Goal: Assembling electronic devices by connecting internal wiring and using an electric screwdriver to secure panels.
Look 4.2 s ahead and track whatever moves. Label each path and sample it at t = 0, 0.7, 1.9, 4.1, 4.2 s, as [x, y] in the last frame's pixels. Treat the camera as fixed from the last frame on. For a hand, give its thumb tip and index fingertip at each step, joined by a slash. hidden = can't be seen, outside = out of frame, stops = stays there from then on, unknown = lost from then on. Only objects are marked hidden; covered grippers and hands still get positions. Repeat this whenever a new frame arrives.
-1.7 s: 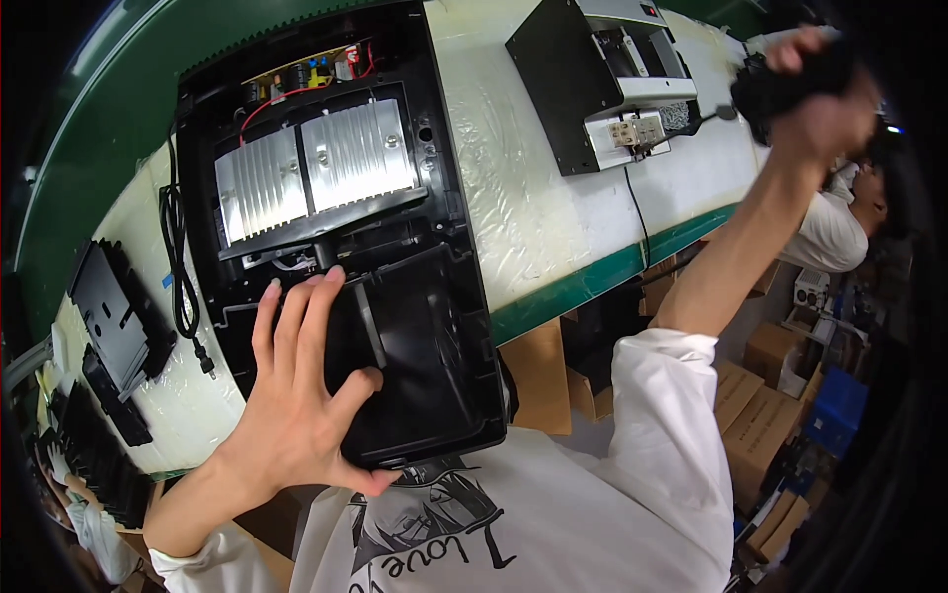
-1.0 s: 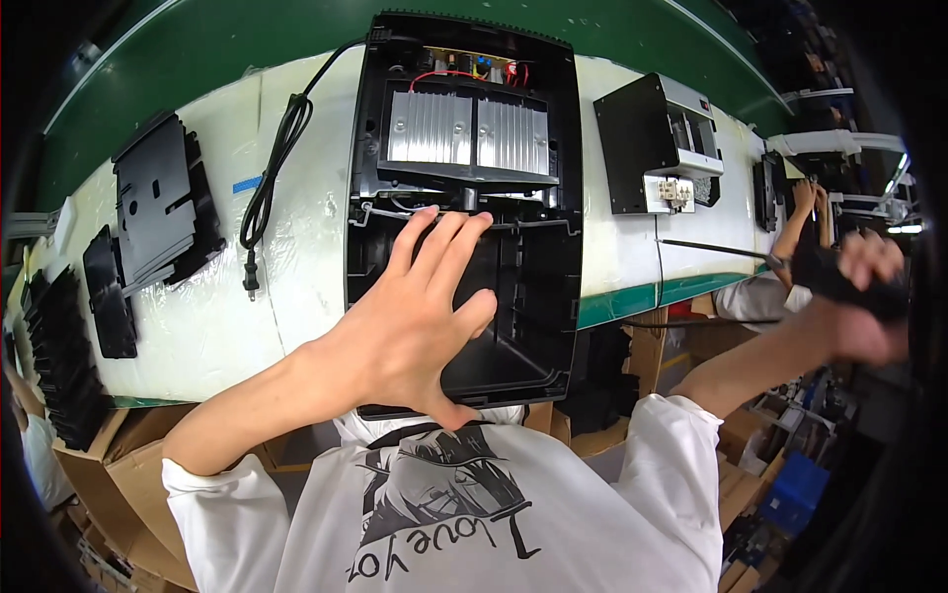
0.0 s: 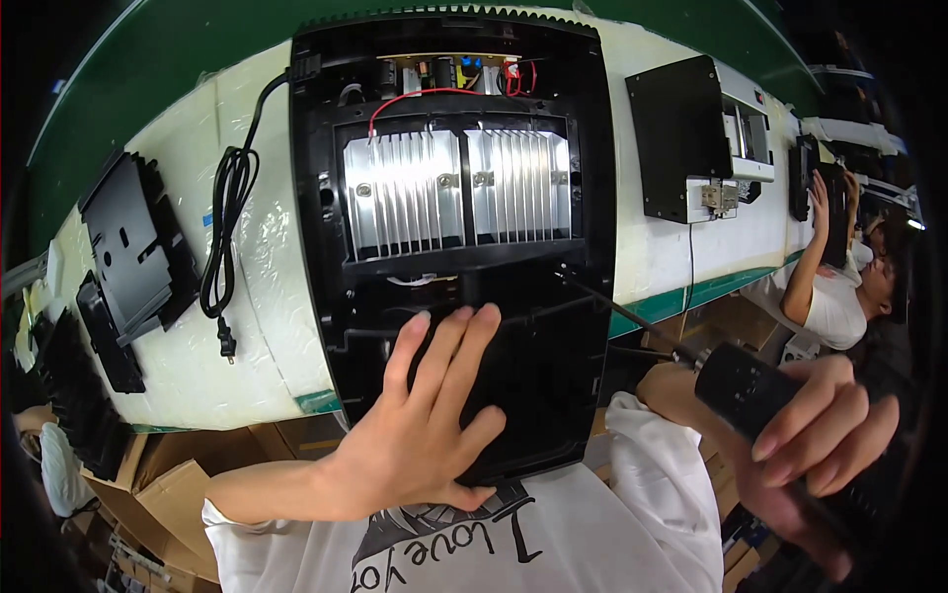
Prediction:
black electric screwdriver: [778, 423] [741, 416] [751, 411] [842, 339] [844, 327]
right hand: [796, 574]/[818, 474] [736, 547]/[770, 482] [759, 563]/[784, 460] [857, 430]/[870, 335] [870, 409]/[868, 313]

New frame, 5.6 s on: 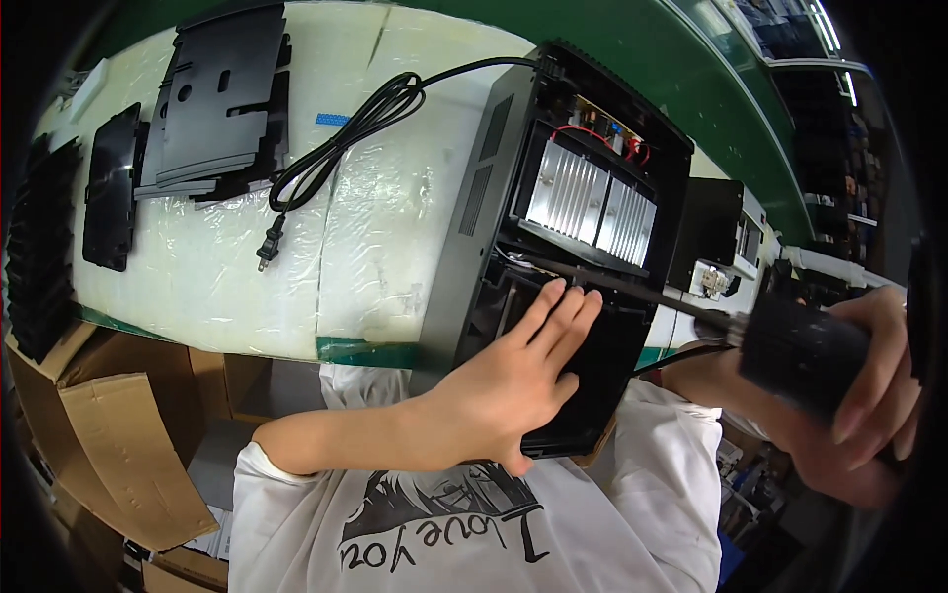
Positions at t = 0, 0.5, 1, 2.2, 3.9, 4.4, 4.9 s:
black electric screwdriver: [822, 363] [733, 339] [738, 359] [813, 368] [822, 452] [811, 359] [737, 351]
black device housing with silver heat sinks: [563, 259] [558, 258] [561, 260] [559, 260] [582, 268] [561, 259] [567, 266]
left hand: [524, 452]/[545, 378] [523, 453]/[540, 378] [523, 448]/[539, 377] [526, 453]/[540, 385] [593, 461]/[619, 418] [531, 453]/[591, 349] [526, 452]/[548, 366]

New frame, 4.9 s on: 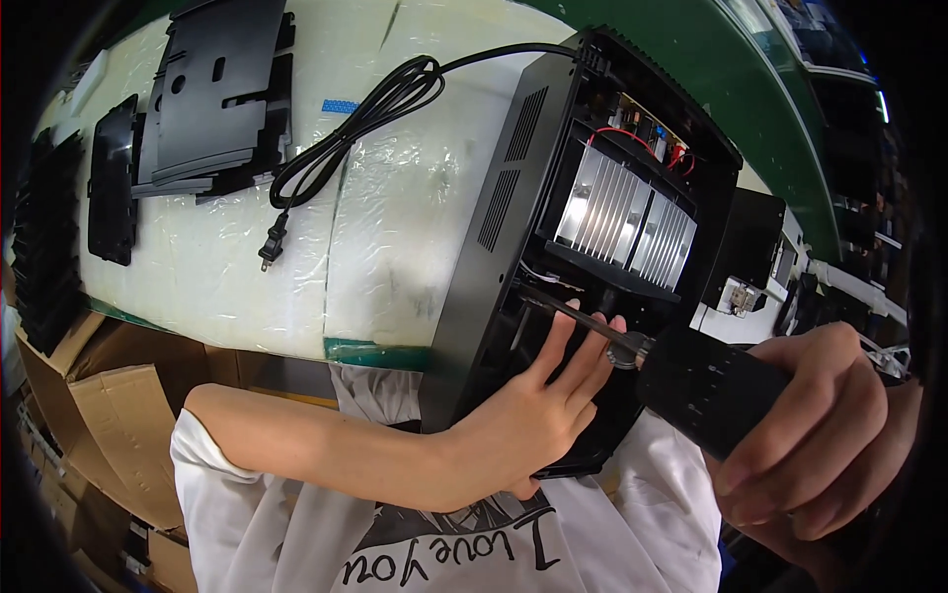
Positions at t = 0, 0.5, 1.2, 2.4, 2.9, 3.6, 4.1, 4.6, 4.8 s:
black electric screwdriver: [755, 408] [688, 429] [646, 457] [793, 466] [797, 431] [839, 308] [761, 533] [758, 494] [748, 483]
black device housing with silver heat sinks: [585, 274] [582, 269] [572, 256] [635, 211] [599, 192] [612, 204] [607, 207] stops
left hand: [529, 467]/[557, 383] [544, 465]/[576, 381] [539, 474]/[579, 393] [570, 417]/[606, 380] [516, 400]/[522, 376] [533, 392]/[530, 373] stops
right hand: [818, 535]/[829, 478] outside/[710, 501] outside [779, 524]/[822, 477] [792, 489]/[815, 422] [867, 310]/[855, 298] [781, 580]/[798, 570] [773, 569]/[787, 520] [740, 581]/[761, 503]

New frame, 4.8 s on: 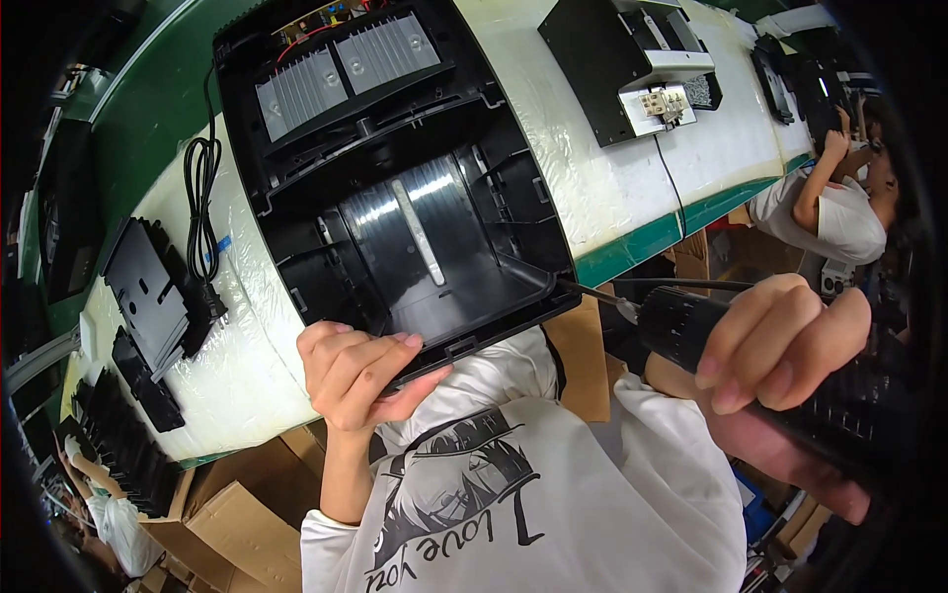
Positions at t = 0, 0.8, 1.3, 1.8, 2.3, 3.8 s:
black electric screwdriver: [755, 363] [702, 379] [727, 370] [878, 379] [854, 219] hidden
left hand: [445, 364]/[410, 345] [450, 362]/[425, 346] [455, 367]/[419, 346] [435, 364]/[379, 360] [439, 357]/[394, 358] [458, 341]/[420, 334]
right hand: [791, 557]/[794, 394] [737, 489]/[726, 368] [755, 546]/[875, 319] unknown

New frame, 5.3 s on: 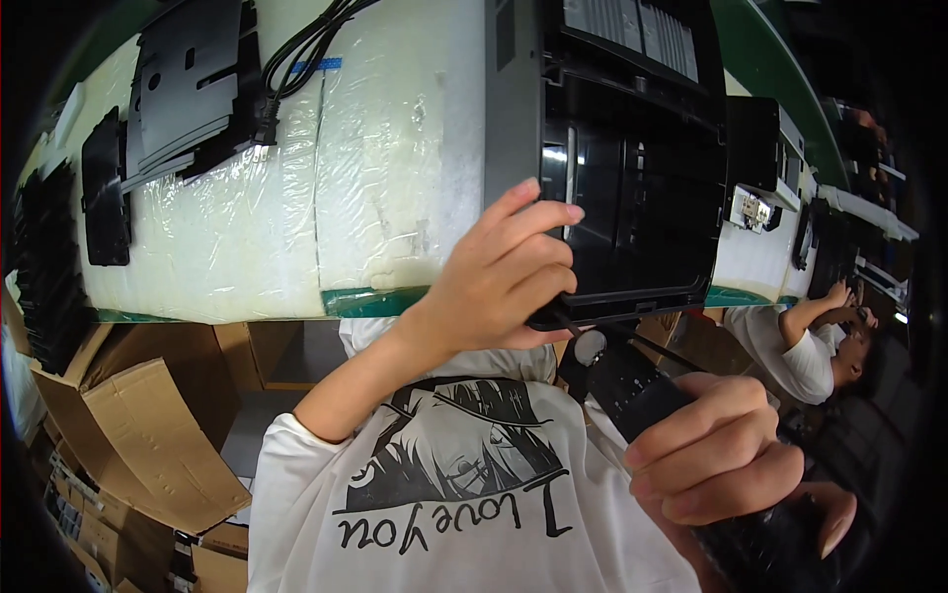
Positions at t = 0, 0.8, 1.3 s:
black electric screwdriver: [696, 460] [737, 439] [818, 366]
black device housing with silver heat sinks: [607, 126] [605, 108] [642, 123]
left hand: [574, 319]/[563, 283] [588, 302]/[559, 284] [521, 291]/[525, 245]
right hand: [656, 504]/[670, 505] [753, 581]/[845, 482] [861, 380]/[860, 339]

